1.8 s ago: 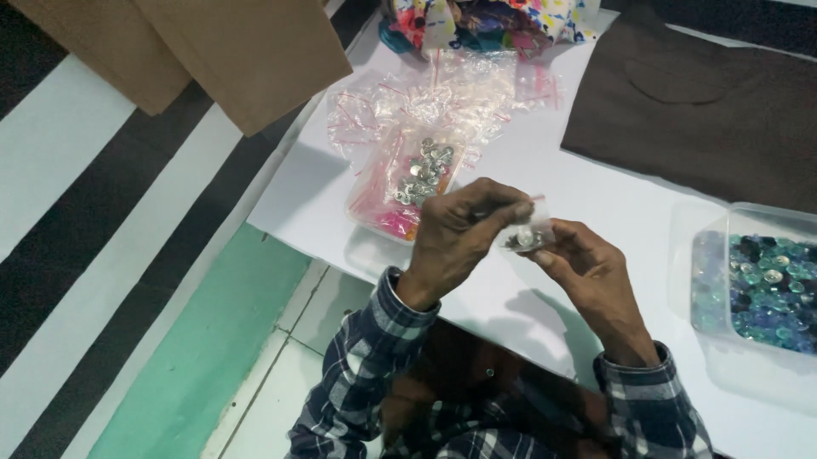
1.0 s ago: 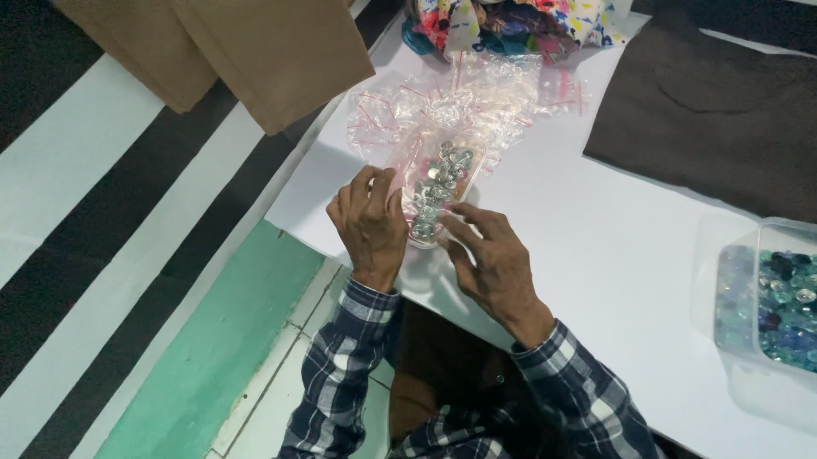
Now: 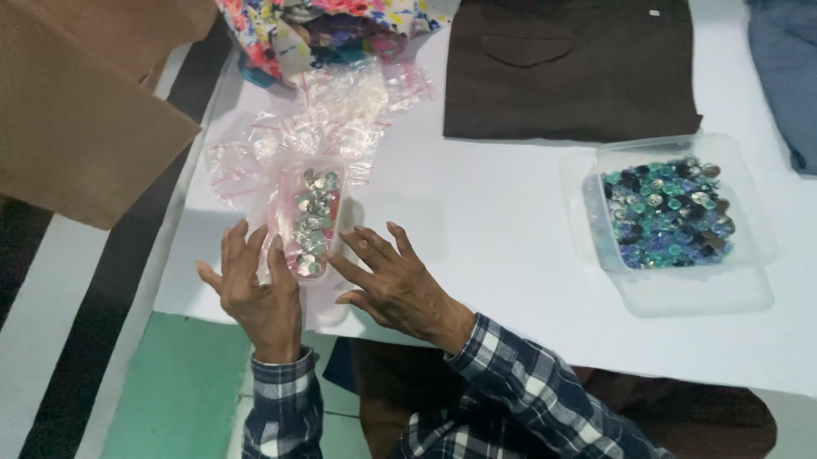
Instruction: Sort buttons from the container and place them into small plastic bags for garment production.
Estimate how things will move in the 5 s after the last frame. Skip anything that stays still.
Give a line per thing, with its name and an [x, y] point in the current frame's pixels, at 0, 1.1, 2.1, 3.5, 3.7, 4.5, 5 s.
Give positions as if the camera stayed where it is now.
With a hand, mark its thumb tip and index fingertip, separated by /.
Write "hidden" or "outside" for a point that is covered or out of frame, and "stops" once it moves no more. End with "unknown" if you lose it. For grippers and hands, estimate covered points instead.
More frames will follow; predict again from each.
left hand: [278, 240]/[265, 230] [612, 193]/[646, 179] [632, 176]/[650, 162] [658, 142]/[674, 132] [669, 145]/[676, 139] [652, 144]/[661, 135] [654, 146]/[663, 137]
right hand: [334, 302]/[326, 256] [679, 197]/[669, 193] [669, 175]/[648, 168] [655, 192]/[650, 198] [630, 217]/[629, 224] [626, 232]/[619, 229] [626, 228]/[628, 232]

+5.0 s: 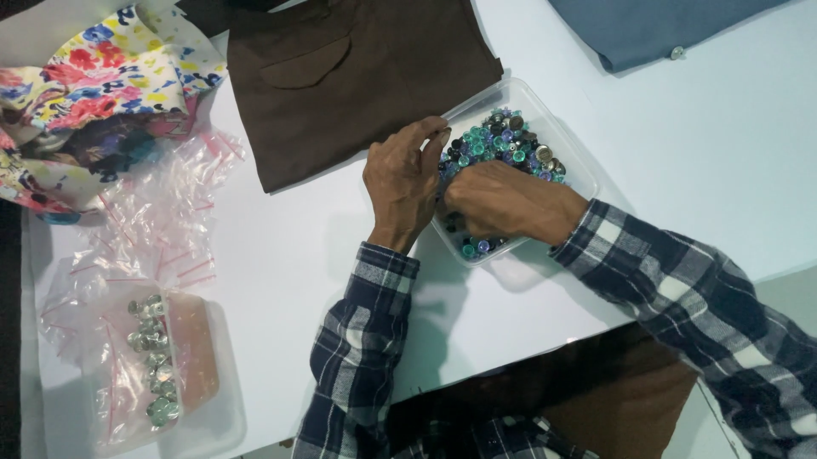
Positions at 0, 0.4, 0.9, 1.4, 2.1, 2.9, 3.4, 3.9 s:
left hand: [444, 133]/[446, 121] [441, 134]/[444, 123] [441, 136]/[445, 126] [442, 137]/[447, 125] [442, 138]/[445, 127] [441, 138]/[439, 126] [435, 151]/[432, 139] [431, 151]/[430, 138]
right hand: [476, 215]/[477, 220] [480, 192]/[469, 195] [479, 197]/[480, 199] [476, 208]/[472, 208] [480, 195]/[484, 197] [482, 187]/[478, 191] [459, 210]/[460, 215] [471, 189]/[458, 191]

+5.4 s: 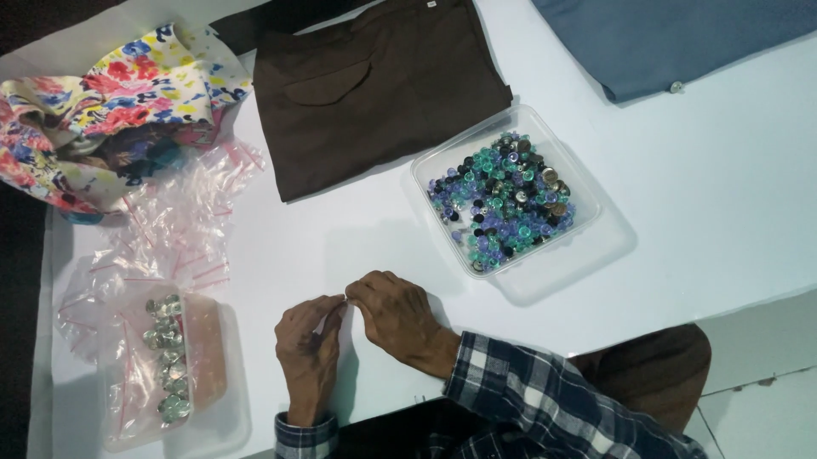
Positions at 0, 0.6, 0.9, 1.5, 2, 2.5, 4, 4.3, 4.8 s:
left hand: [342, 309]/[341, 298] [341, 312]/[333, 291] [324, 318]/[306, 294] [455, 224]/[464, 209] [443, 208]/[460, 198] [442, 203]/[456, 185] [429, 184]/[434, 176] [431, 186]/[436, 178] [434, 189]/[442, 180]
right hand: [356, 300]/[349, 296] [354, 303]/[350, 289] [351, 310]/[348, 277] [508, 234]/[501, 237] [502, 215]/[489, 221] [470, 193]/[468, 198] [474, 185]/[463, 187] [458, 225]/[455, 227] [468, 195]/[458, 196]

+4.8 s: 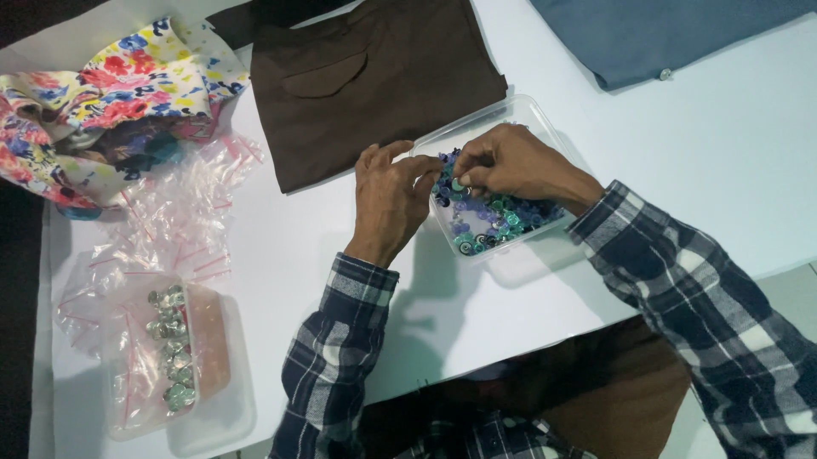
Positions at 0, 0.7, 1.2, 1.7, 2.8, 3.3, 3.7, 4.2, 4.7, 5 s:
small silver button: hidden hidden hidden hidden hidden hidden [464, 179] [453, 173] [441, 167] hidden
left hand: [431, 177]/[438, 168] [432, 176]/[436, 167] [435, 173]/[437, 164] [435, 172]/[437, 167] [437, 175]/[437, 168] [434, 175]/[434, 168] [434, 174]/[434, 166] [435, 173]/[435, 168] [436, 172]/[434, 167] [452, 169]/[455, 164]
right hand: [464, 181]/[455, 183] [493, 190]/[477, 198] [467, 197]/[469, 197] [470, 174]/[465, 181] [473, 192]/[471, 195] [465, 176]/[456, 181] [470, 177]/[461, 170] [466, 197]/[452, 204] [506, 194]/[482, 205] [523, 205]/[501, 222]

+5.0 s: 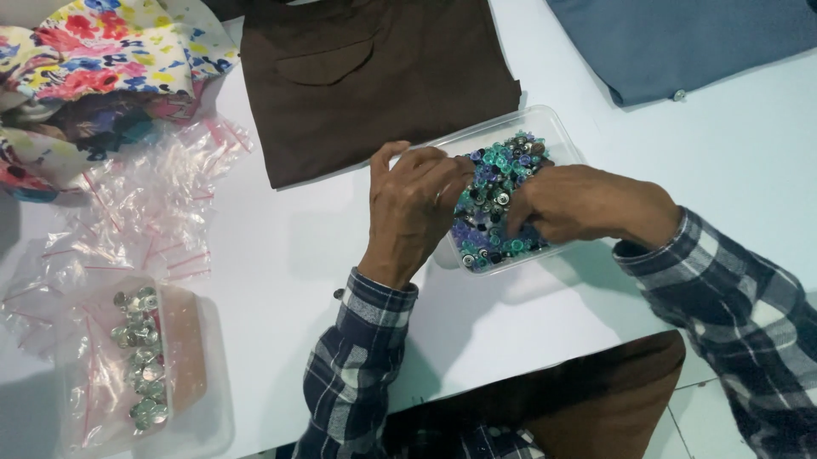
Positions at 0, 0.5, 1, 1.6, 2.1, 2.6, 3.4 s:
right hand: [535, 221]/[510, 236] [536, 196]/[509, 199] [500, 189]/[491, 183] [492, 187]/[485, 185] [510, 225]/[505, 220] [501, 227]/[501, 225] [535, 224]/[516, 226]

